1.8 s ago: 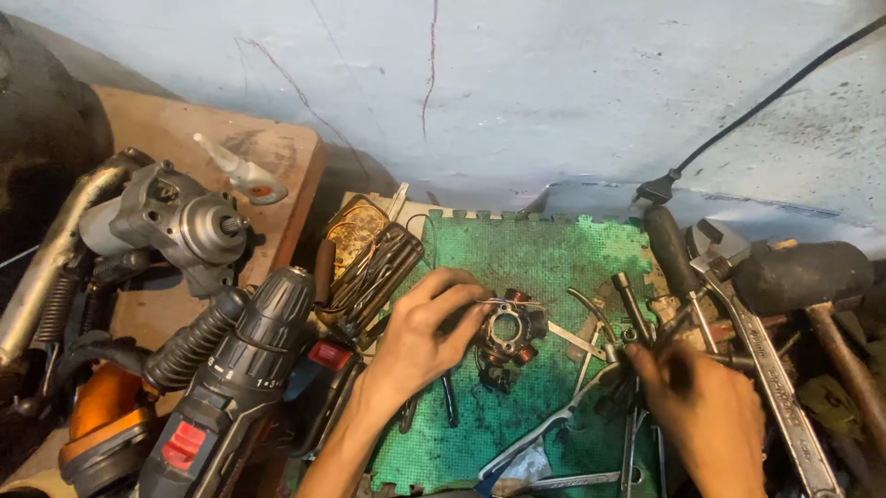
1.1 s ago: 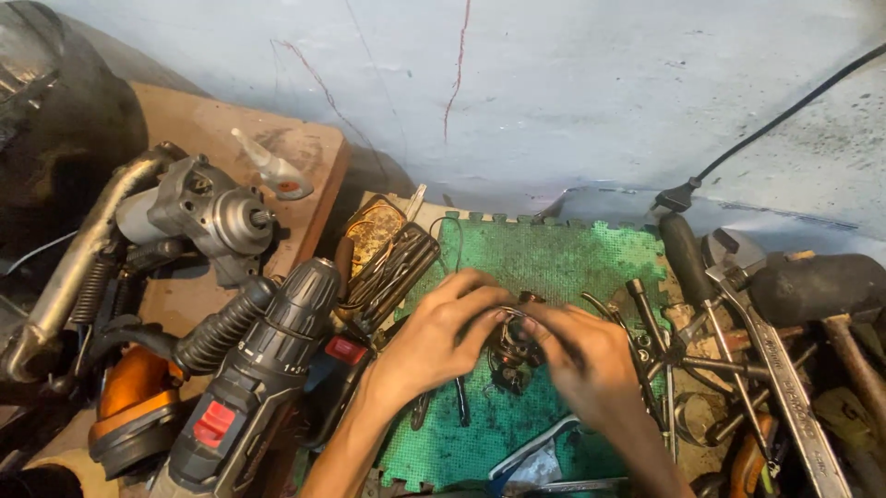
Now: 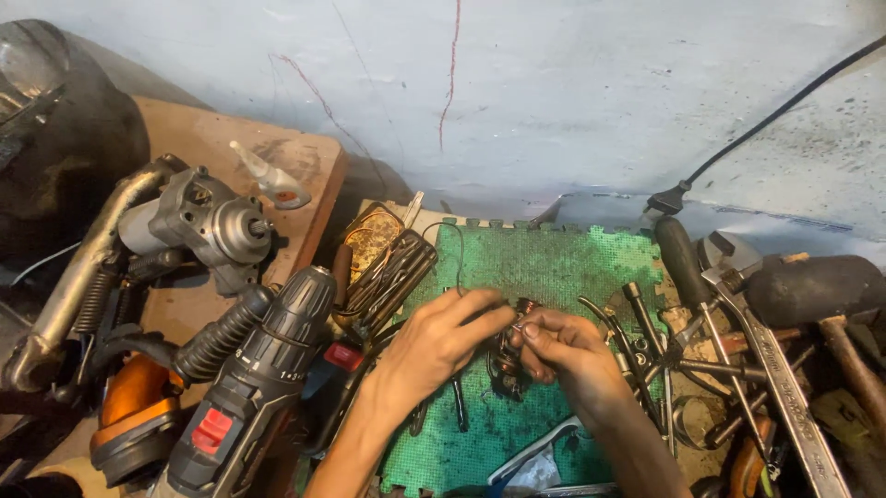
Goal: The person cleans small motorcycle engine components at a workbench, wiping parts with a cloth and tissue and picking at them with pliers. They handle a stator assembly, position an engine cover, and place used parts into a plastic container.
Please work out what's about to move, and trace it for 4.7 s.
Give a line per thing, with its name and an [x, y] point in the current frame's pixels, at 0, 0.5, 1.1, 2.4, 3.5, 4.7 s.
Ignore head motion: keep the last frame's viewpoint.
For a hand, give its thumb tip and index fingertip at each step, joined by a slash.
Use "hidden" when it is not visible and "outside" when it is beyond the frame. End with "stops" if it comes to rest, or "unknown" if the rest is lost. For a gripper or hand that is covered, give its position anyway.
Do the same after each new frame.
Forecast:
stator with copper coils and wires: [511, 351] [508, 351] [508, 346] [521, 337] [518, 336] [680, 323]
black-handled pliers: [619, 343] [619, 343] [619, 343] [599, 314] [637, 344] hidden
left hand: [484, 336]/[508, 308] [496, 328]/[508, 312] [498, 319]/[496, 311] [492, 309]/[492, 293] [480, 288]/[480, 276] [487, 316]/[504, 286]
right hand: [531, 327]/[519, 340] [520, 329]/[519, 333] [515, 321]/[516, 313] [600, 331]/[607, 315] [530, 381]/[515, 290] [674, 365]/[710, 284]

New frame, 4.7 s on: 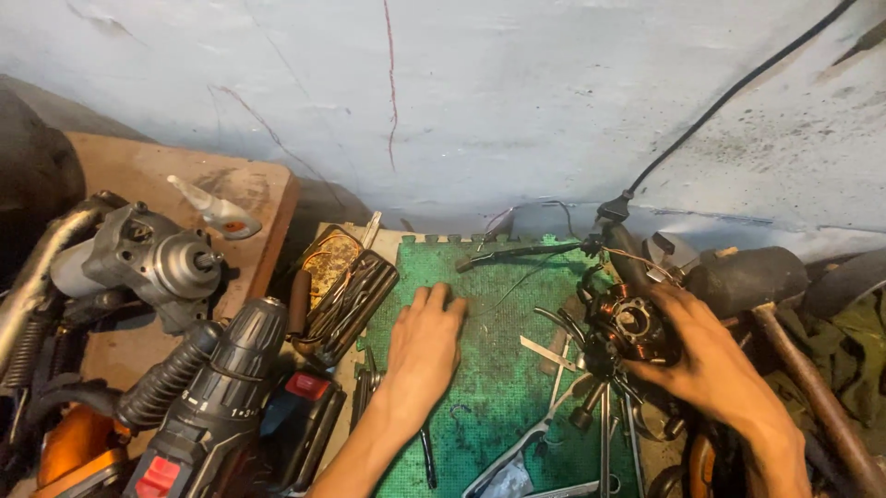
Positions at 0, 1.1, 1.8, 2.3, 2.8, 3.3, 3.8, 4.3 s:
stator with copper coils and wires: [627, 325] [613, 359] stops
left hand: [449, 336]/[463, 305] [407, 418]/[388, 376] outside outside outside outside unknown
right hand: [629, 366]/[653, 285] [409, 383]/[389, 319] outside unknown

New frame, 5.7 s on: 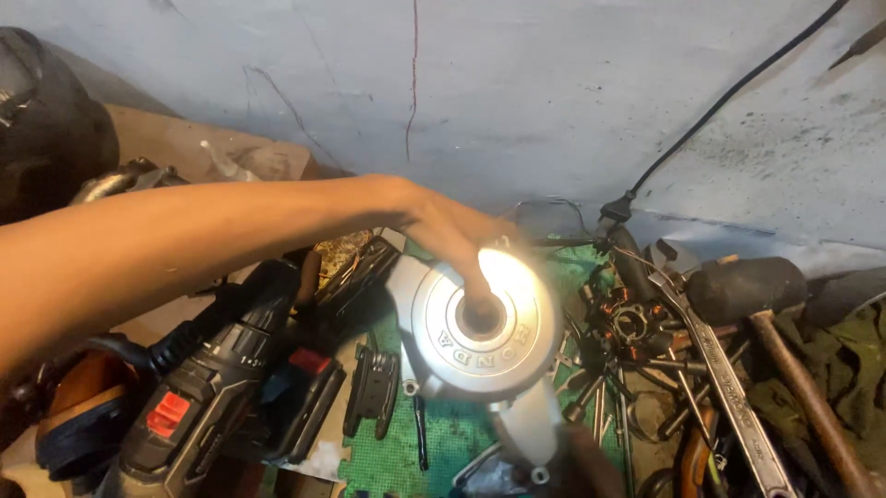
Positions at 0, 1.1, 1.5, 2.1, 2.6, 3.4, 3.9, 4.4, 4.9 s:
silver Honda engine cover: [482, 325] [525, 383] [475, 299] [445, 292] [452, 293] [467, 311] [476, 425] outside [535, 406]
left hand: [473, 325]/[529, 253] [498, 348]/[521, 277] [403, 255]/[411, 239] [366, 247]/[384, 227] [381, 237]/[387, 241] [409, 261]/[421, 230] unknown
right hand: [568, 471]/[566, 450] [666, 357]/[576, 281] [529, 397]/[521, 347] [548, 418]/[536, 374] [545, 459]/[526, 417] [606, 471]/[584, 400] [575, 412]/[567, 383] unknown

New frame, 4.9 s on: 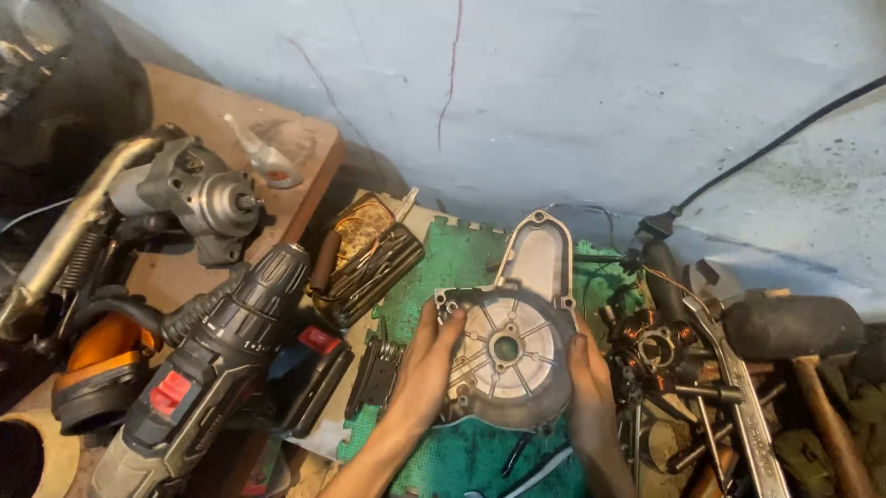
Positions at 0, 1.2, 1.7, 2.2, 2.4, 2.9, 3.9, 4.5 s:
silver Honda engine cover: [508, 336] [553, 320] [553, 320] [553, 320] [553, 320] [546, 299] hidden hidden
dirty white cloth: hidden hidden hidden [696, 438] [686, 415] [694, 389] hidden hidden
left hand: [457, 317]/[426, 304] [444, 491]/[439, 479] unknown
right hand: [583, 339]/[563, 316] outside outside [691, 487]/[688, 449] [684, 456]/[675, 432] [517, 379]/[518, 338] [337, 484]/[309, 454] outside

